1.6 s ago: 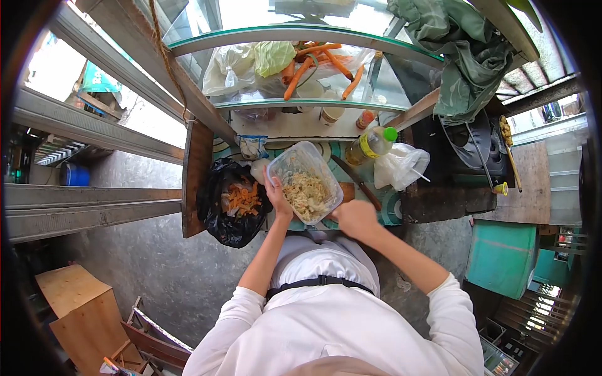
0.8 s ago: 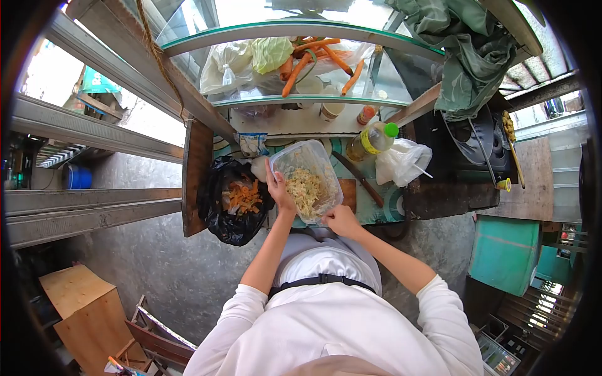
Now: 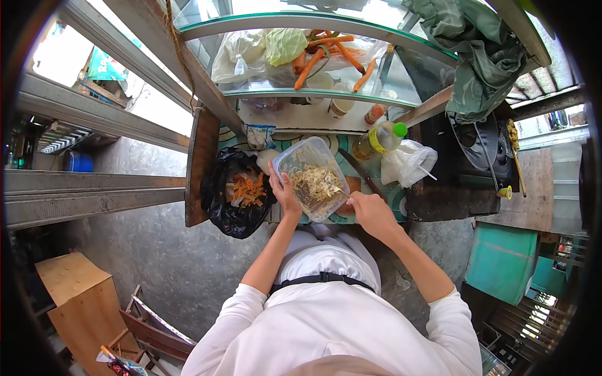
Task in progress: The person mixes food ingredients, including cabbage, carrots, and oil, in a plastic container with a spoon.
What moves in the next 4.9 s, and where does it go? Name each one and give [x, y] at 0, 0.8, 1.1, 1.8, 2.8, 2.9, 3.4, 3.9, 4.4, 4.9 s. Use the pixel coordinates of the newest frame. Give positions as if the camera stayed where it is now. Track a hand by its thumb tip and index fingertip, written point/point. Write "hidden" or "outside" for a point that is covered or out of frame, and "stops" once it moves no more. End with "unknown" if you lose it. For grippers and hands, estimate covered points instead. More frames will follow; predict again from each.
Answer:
gold metal spoon: [340, 193] [339, 191] [333, 205] [335, 194] [339, 195] [337, 190] [341, 200] [341, 195] [334, 213] [321, 211]
left hand: [281, 171]/[268, 161] [291, 165]/[281, 152] [290, 166]/[283, 156] [281, 173]/[273, 162] [289, 170]/[281, 161] [293, 168]/[283, 160] [287, 172]/[280, 160] [292, 172]/[283, 159] [289, 170]/[284, 157] [284, 173]/[275, 158]
right hand: [353, 202]/[355, 206] [352, 200]/[357, 198] [343, 214]/[345, 213] [344, 200]/[343, 206] [349, 208]/[350, 207] [343, 201]/[347, 202] [350, 217]/[352, 218] [350, 204]/[358, 204] [343, 220]/[346, 221] [326, 214]/[324, 220]

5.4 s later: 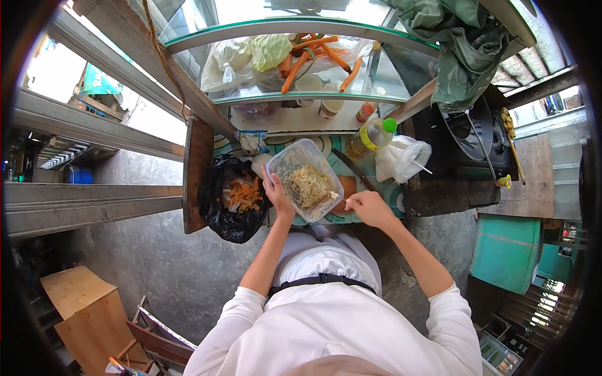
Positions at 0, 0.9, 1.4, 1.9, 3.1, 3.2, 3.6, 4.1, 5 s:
clear plastic container of vegetable batter: [305, 180] [315, 186] [316, 182] [316, 185] [327, 195] [336, 199] [359, 212] [322, 193] [320, 193]
gold metal spoon: [340, 197] [315, 215] [315, 210] [335, 178] [349, 207] [349, 215] [373, 233] [368, 190] [368, 190]
black stove knob: hidden hidden hidden hidden hidden hidden [461, 197] [457, 180] [454, 173]
left hand: [269, 174]/[264, 164] [291, 171]/[281, 159] [288, 167]/[280, 157] [293, 170]/[285, 156] [296, 185]/[291, 174] [306, 191]/[299, 179] [338, 220]/[333, 202] [310, 210]/[295, 212] [370, 265]/[358, 261]
right hand: [347, 202]/[349, 207] [321, 233]/[324, 232] [318, 228]/[322, 227] [345, 195]/[345, 198] [361, 231]/[361, 232] [357, 234]/[359, 235] [395, 250]/[393, 248] [458, 183]/[460, 185] [452, 180]/[453, 178]

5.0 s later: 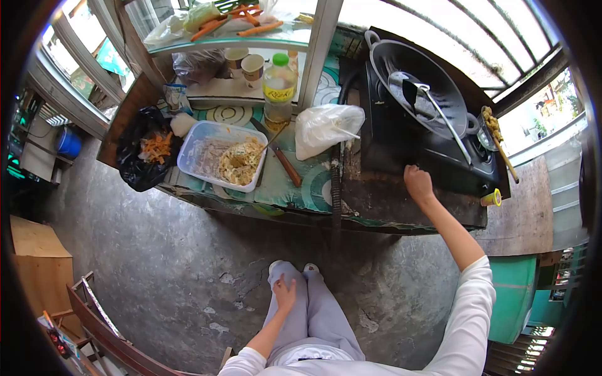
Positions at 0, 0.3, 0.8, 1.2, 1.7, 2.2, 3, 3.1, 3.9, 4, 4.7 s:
left hand: [294, 282]/[282, 274] [302, 272]/[291, 261] [301, 267]/[290, 256] [305, 270]/[293, 260] stops

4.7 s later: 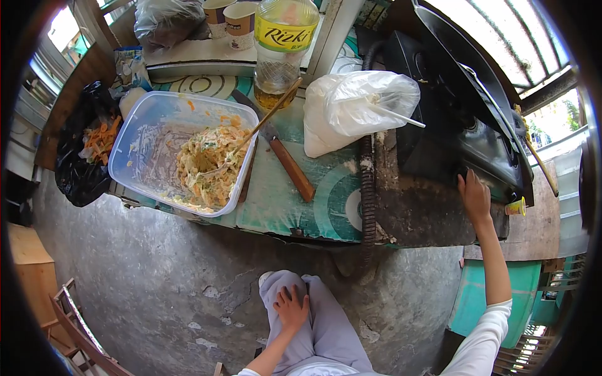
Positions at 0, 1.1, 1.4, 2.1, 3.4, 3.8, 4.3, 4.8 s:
clear plastic container of vegetable batter: [183, 153] [183, 153] [183, 153] [183, 126] [155, 126] [170, 126] [154, 128] [159, 149]
gold metal spoon: [253, 131] [253, 131] [253, 131] [236, 173] [177, 153] [228, 177] [189, 196] [194, 127]
long metal spatula: [495, 107] [475, 107] [501, 97] [494, 104] stops
left hand: [307, 298]/[292, 286] [242, 320]/[228, 306] [149, 218]/[153, 214] [150, 147]/[129, 135] [128, 148]/[114, 130] [139, 141]/[127, 116] [111, 156]/[117, 141] [115, 168]/[120, 162]
right hand: [460, 177]/[469, 172] [520, 146]/[522, 152] [556, 154]/[562, 144] [240, 201]/[259, 172] [192, 159]/[200, 165] [240, 192]/[254, 194] [191, 200]/[210, 208] [218, 124]/[245, 151]

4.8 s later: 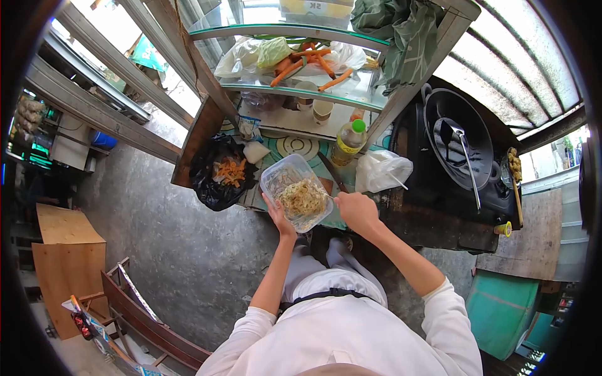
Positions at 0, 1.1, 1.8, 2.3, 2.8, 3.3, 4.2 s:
clear plastic container of vegetable batter: [296, 193] [303, 191] [303, 190] [303, 189] [298, 189] [300, 193] [308, 198]
gold metal spoon: [325, 196] [322, 211] [315, 220] [320, 220] [328, 209] [323, 207] [322, 207]
left hand: [275, 200]/[264, 192] [281, 196]/[278, 186] [277, 195]/[281, 183] [280, 200]/[280, 188] [273, 202]/[278, 190] [273, 207]/[285, 193] [280, 208]/[283, 194]
right hand: [338, 202]/[343, 208] [325, 215]/[333, 217] [325, 236]/[326, 233] [328, 225]/[330, 227] [344, 226]/[336, 216] [333, 218]/[327, 211] [335, 217]/[336, 219]

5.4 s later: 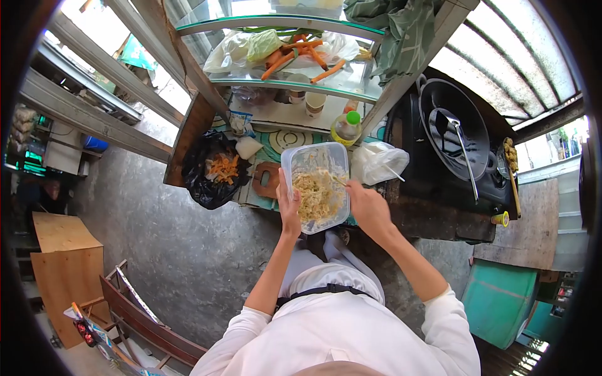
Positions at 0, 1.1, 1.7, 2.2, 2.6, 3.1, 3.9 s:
gold metal spoon: [340, 182] [330, 216] [331, 212] [343, 198] [338, 202] [336, 214] [328, 206]
left hand: [296, 188]/[280, 169] [294, 190]/[280, 168] [278, 196]/[276, 180] [281, 196]/[296, 183] [287, 198]/[304, 186] [285, 201]/[291, 189] [276, 187]/[273, 171]
right hand: [348, 196]/[350, 189] [343, 226]/[339, 227] [342, 221]/[339, 224] [362, 216]/[358, 206] [356, 213]/[356, 210] [351, 218]/[352, 218] [341, 228]/[337, 213]

